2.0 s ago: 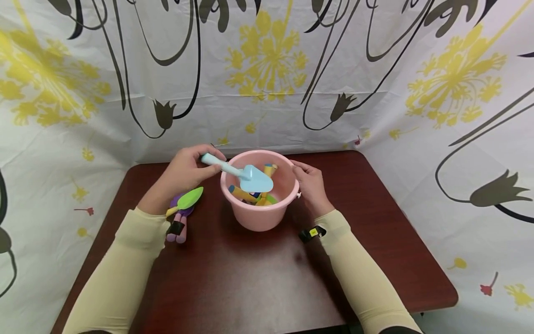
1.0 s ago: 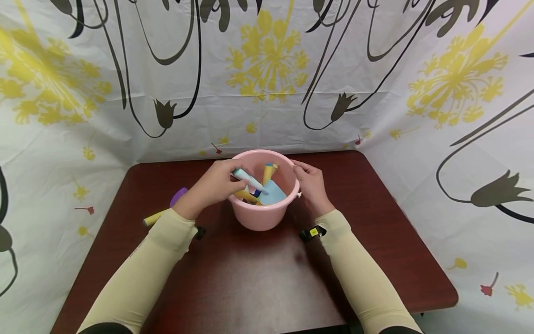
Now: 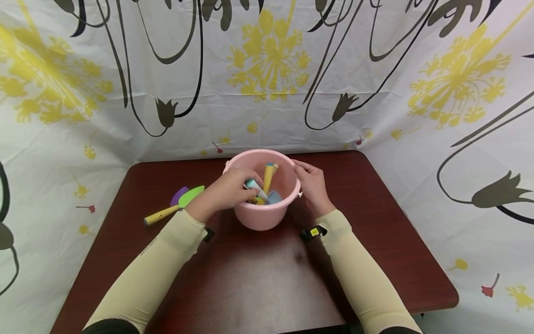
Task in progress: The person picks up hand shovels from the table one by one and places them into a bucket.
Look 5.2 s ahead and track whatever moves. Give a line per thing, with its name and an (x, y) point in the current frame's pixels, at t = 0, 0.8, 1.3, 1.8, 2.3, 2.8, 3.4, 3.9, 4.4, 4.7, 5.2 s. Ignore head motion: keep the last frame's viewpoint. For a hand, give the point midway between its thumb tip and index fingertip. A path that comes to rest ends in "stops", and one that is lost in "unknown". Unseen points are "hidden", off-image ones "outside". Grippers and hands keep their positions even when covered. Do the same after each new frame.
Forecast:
light blue shovel: (264, 195) (259, 197) (258, 197) (258, 200) hidden hidden (247, 198) stops
left hand: (266, 190) (266, 196) (263, 199) (261, 200) (261, 196) (264, 191) (236, 176) (199, 188) (172, 203) (167, 210) (166, 212)

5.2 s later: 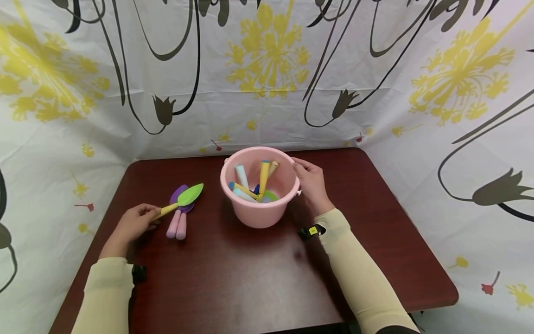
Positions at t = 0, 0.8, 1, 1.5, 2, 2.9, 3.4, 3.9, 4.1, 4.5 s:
green shovel with yellow handle: (177, 204) (177, 204) (177, 203) (175, 202) (174, 201) (174, 182) (176, 167) (192, 159) (202, 155) (224, 152)
left hand: (165, 210) (165, 208) (165, 206) (163, 204) (162, 201) (159, 181) (160, 166) (180, 155) (191, 152) (214, 146)

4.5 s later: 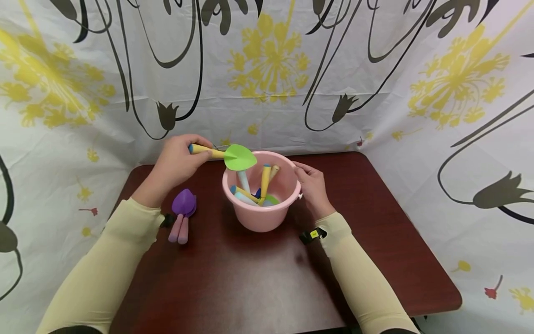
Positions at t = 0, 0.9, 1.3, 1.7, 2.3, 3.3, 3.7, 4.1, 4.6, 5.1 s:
green shovel with yellow handle: (224, 155) (238, 160) (246, 167) (252, 172) (256, 178) (258, 183) stops
left hand: (216, 150) (238, 155) (247, 162) (256, 166) (260, 170) (263, 183) (261, 183) (262, 184) (260, 174) (250, 168)

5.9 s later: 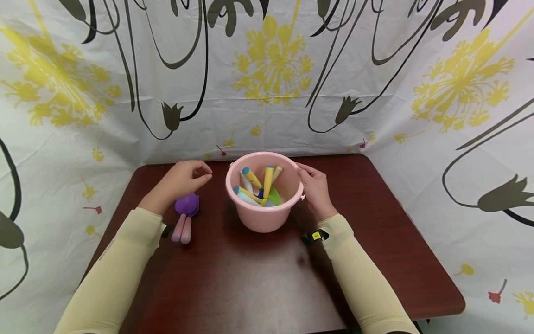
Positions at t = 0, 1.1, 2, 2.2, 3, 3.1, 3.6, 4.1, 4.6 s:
pointed purple shovel with pink handle: (184, 213) (184, 213) (184, 212) (184, 211) (182, 210) (182, 209) (178, 209) (175, 206) (174, 198)
left hand: (215, 176) (181, 221) (187, 222) (186, 222) (179, 219) (178, 218) (174, 215) (171, 211) (169, 204)

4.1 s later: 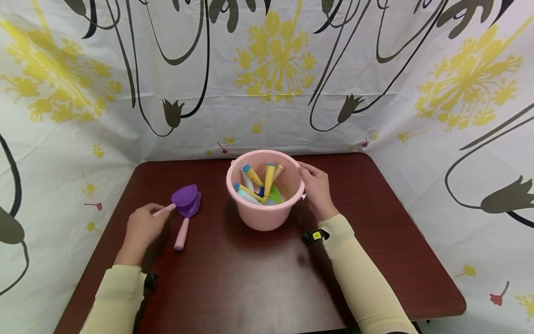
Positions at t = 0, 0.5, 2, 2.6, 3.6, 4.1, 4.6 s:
pointed purple shovel with pink handle: (174, 205) (173, 197) (203, 171) (228, 172) (261, 187) (265, 190) (268, 192)
left hand: (171, 209) (169, 202) (192, 176) (217, 176) (252, 186) (262, 188) (267, 187)

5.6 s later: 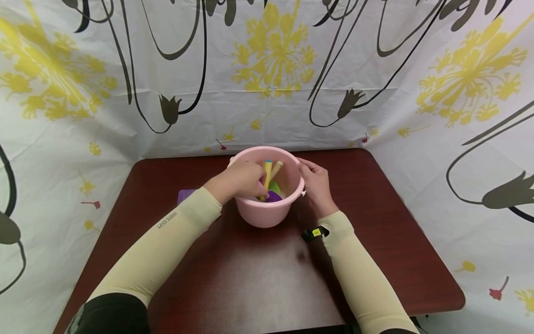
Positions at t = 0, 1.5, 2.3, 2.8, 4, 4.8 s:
square purple shovel with pink handle: (184, 196) (184, 196) (184, 196) (184, 196) (189, 210) (185, 208)
left hand: (269, 194) (267, 195) (228, 171) (193, 207) (184, 227) (178, 218)

